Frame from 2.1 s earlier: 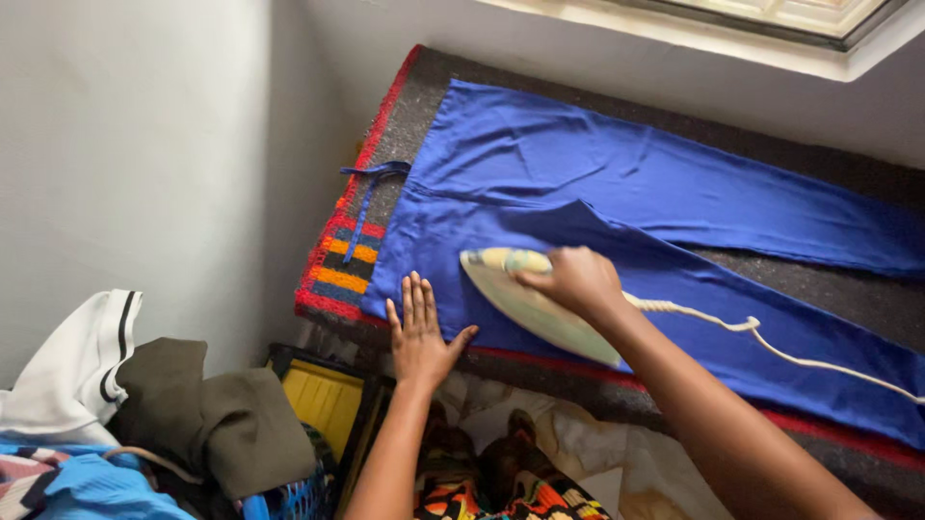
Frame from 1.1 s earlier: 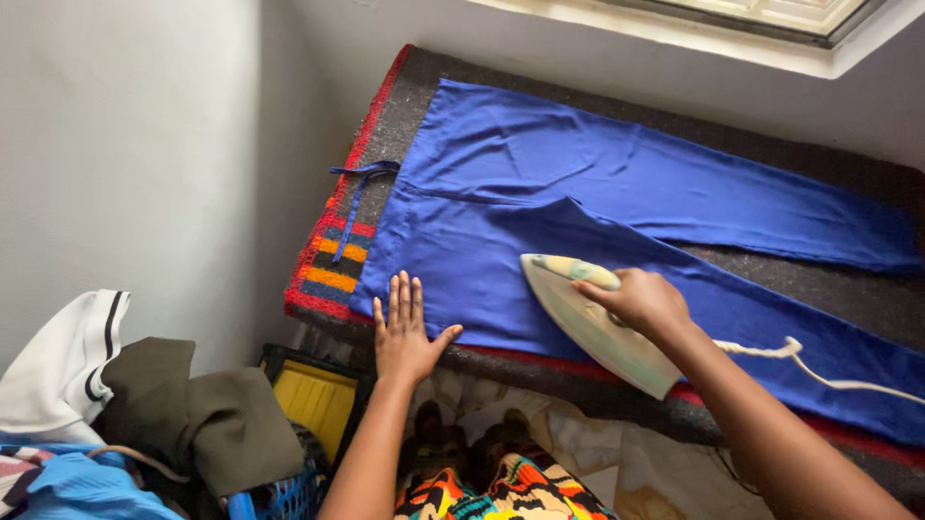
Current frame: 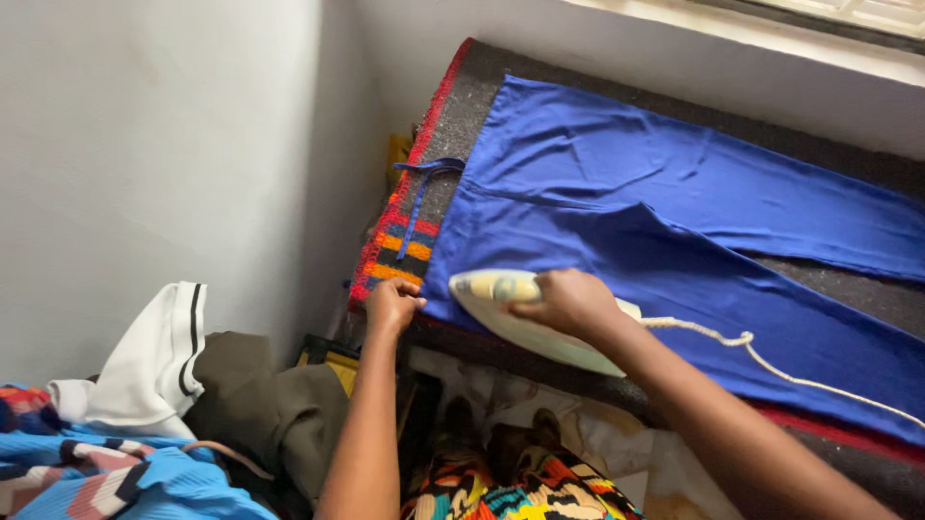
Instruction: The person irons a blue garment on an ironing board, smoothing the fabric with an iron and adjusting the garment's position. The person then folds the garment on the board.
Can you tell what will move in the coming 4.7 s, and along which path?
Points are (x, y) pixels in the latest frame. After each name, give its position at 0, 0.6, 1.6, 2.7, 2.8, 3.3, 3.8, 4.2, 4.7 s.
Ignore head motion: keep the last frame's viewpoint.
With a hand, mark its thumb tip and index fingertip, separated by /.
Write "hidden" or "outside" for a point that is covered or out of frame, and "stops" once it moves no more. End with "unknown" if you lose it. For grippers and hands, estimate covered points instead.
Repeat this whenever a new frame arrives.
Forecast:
white and green clothes iron: (532, 318) (516, 300) (510, 347) (563, 301) (566, 279) (532, 272) (523, 266) (509, 199) (494, 275)
blue drawstring trousers: (650, 227) (659, 247) (669, 246) (669, 247) (669, 247) (669, 247) (666, 243) (652, 231) (649, 242)
left hand: (423, 301)/(413, 291) (438, 311)/(421, 313) (410, 291)/(414, 295) (461, 293)/(439, 255) (460, 293)/(439, 255) (459, 297)/(441, 256) (456, 276)/(442, 258) (445, 277)/(438, 264) (439, 277)/(436, 263)
right hand: (505, 311)/(544, 301) (495, 261)/(536, 276) (480, 335)/(524, 336) (551, 253)/(583, 275) (551, 228)/(582, 259) (511, 230)/(546, 248) (518, 214)/(527, 237) (506, 142)/(508, 183) (480, 227)/(498, 253)

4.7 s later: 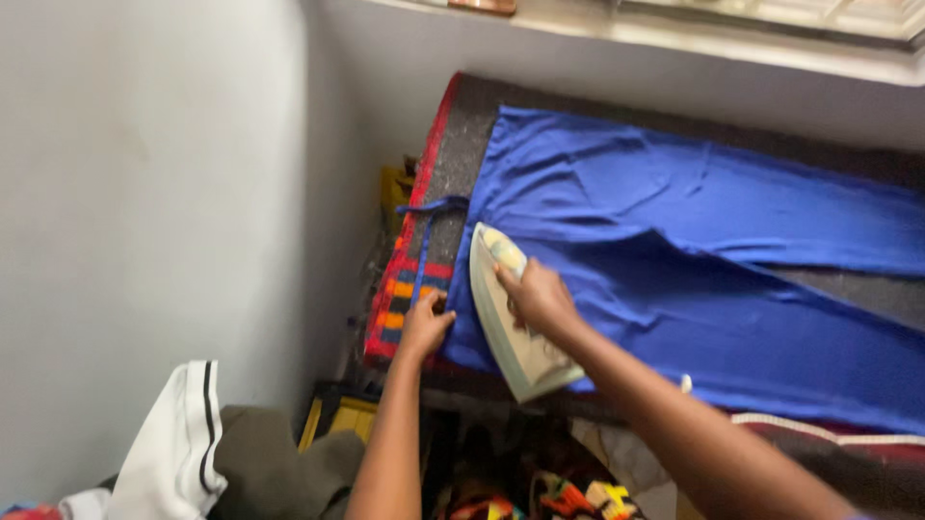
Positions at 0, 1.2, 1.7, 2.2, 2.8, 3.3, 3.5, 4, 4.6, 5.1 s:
white and green clothes iron: (516, 315) (623, 296) (673, 359) (649, 380) (544, 381) (543, 415) (558, 423) (691, 494) (609, 342) (687, 339)
blue drawstring trousers: (668, 259) (695, 236) (663, 239) (659, 244) (672, 253) (675, 245) (682, 251) (694, 265) stops
left hand: (451, 314)/(446, 299) (447, 334)/(419, 326) (430, 332)/(418, 324) (429, 331)/(415, 321) (433, 333)/(418, 334) (434, 331)/(421, 332) (432, 332)/(419, 334) (426, 339)/(413, 341) (500, 351)/(471, 315) (506, 351)/(477, 315)
right hand: (496, 266)/(516, 291) (605, 279)/(631, 262) (685, 384)/(668, 337) (639, 397)/(650, 364) (518, 365)/(549, 348) (518, 420)/(548, 392) (529, 410)/(560, 389) (669, 470)/(692, 447) (595, 324)/(618, 305) (681, 325)/(698, 294)

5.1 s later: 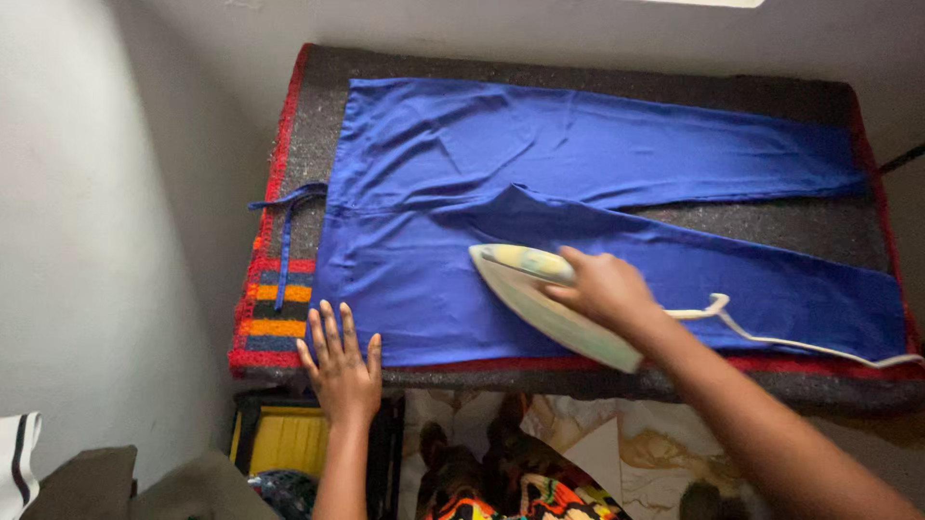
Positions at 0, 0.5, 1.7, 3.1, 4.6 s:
white and green clothes iron: (549, 300) (624, 313) (385, 356) (471, 409) (595, 304)
blue drawstring trousers: (564, 217) (564, 217) (545, 215) (559, 231) (551, 218)
left hand: (376, 338)/(341, 305) (382, 338)/(340, 301) (310, 333)/(306, 321) (299, 339)/(294, 327) (510, 348)/(499, 333)
right hand: (538, 288)/(559, 253) (620, 308)/(631, 272) (350, 311)/(371, 335) (438, 384)/(472, 352) (571, 285)/(585, 264)

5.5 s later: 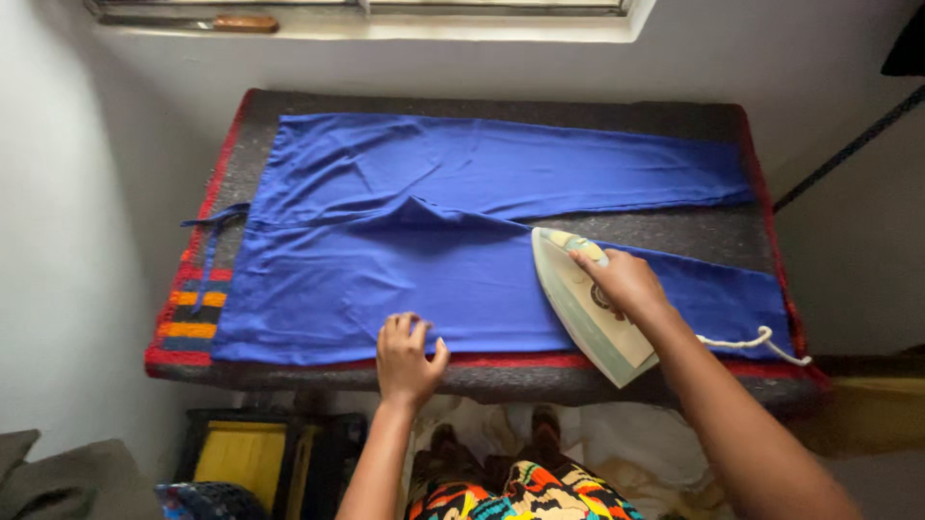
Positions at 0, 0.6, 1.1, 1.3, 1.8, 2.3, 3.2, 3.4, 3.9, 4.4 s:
white and green clothes iron: (594, 303) (625, 291) (527, 278) (483, 277) (447, 286) (604, 277) (768, 345) (757, 331) (828, 371) (864, 94)
left hand: (439, 340)/(428, 328) (492, 324)/(453, 290) (437, 306)/(385, 277) (426, 320)/(368, 286) (423, 319)/(364, 284) (436, 313)/(397, 275) (525, 315)/(502, 278) (526, 318)/(506, 278) (526, 297)/(502, 273) (635, 258)/(611, 221)
right hand: (568, 257)/(590, 274) (592, 264)/(611, 273) (500, 280)/(511, 267) (455, 273)/(473, 262) (420, 261)/(455, 263) (587, 230)/(608, 258) (747, 303)/(757, 327) (747, 283)/(760, 312) (807, 320)/(829, 352) outside/(887, 112)

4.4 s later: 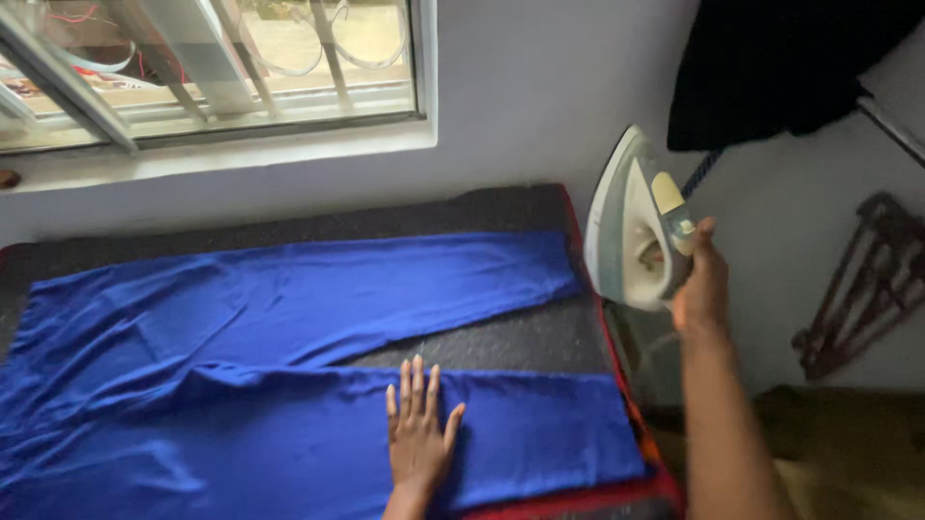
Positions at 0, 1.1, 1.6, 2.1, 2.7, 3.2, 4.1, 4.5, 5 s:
white and green clothes iron: (636, 224) (558, 160) (567, 174) (569, 185) stops
blue drawstring trousers: (289, 373) (289, 373) (289, 373) (289, 373) (289, 373) (289, 373) (294, 387) (313, 382) (305, 385)
left hand: (463, 404)/(431, 365) (469, 403)/(435, 366) (468, 404)/(434, 369) (463, 393)/(430, 362) (248, 438)/(230, 423) (66, 453)/(11, 450) (100, 442)/(114, 422) (80, 447)/(88, 414) (143, 374)/(135, 345)
right hand: (707, 224)/(674, 222) (606, 167)/(587, 169) (610, 179)/(596, 173) (606, 240)/(592, 249) (335, 393)/(331, 391) (255, 411)/(264, 386) (138, 405)/(165, 392) (161, 395)/(184, 376) (109, 311)/(128, 306)

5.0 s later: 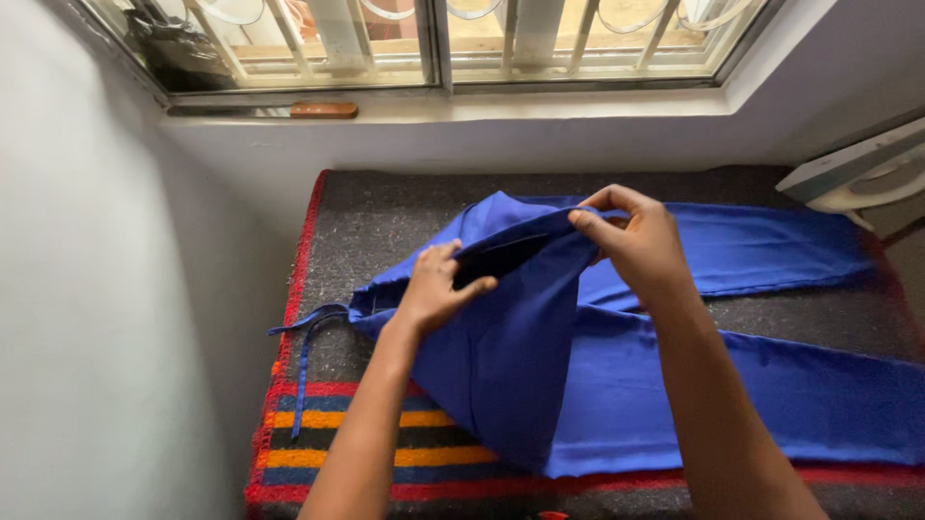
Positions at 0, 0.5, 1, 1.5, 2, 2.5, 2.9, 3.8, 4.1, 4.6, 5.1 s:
blue drawstring trousers: (593, 325) (587, 320) (582, 311) (532, 283) (520, 301) (531, 297) (525, 346) (538, 349) (552, 321) (495, 316) (513, 332)
left hand: (495, 289)/(457, 265) (462, 311)/(460, 295) (419, 283)/(415, 260) (335, 243)/(319, 226) (329, 285)/(315, 273) (361, 315)/(356, 326) (331, 351)/(311, 362) (404, 225)/(408, 225) (373, 211)/(370, 211) (371, 320)/(370, 298) (471, 335)/(462, 318)
right hand: (573, 217)/(575, 217) (590, 161)/(590, 167) (602, 344)/(612, 316) (760, 354)/(739, 333) (696, 284)/(699, 231) (721, 254)/(718, 240) (718, 330)/(717, 309) (800, 329)/(797, 302) (776, 268)/(787, 240) (449, 346)/(438, 315) (803, 360)/(778, 314)

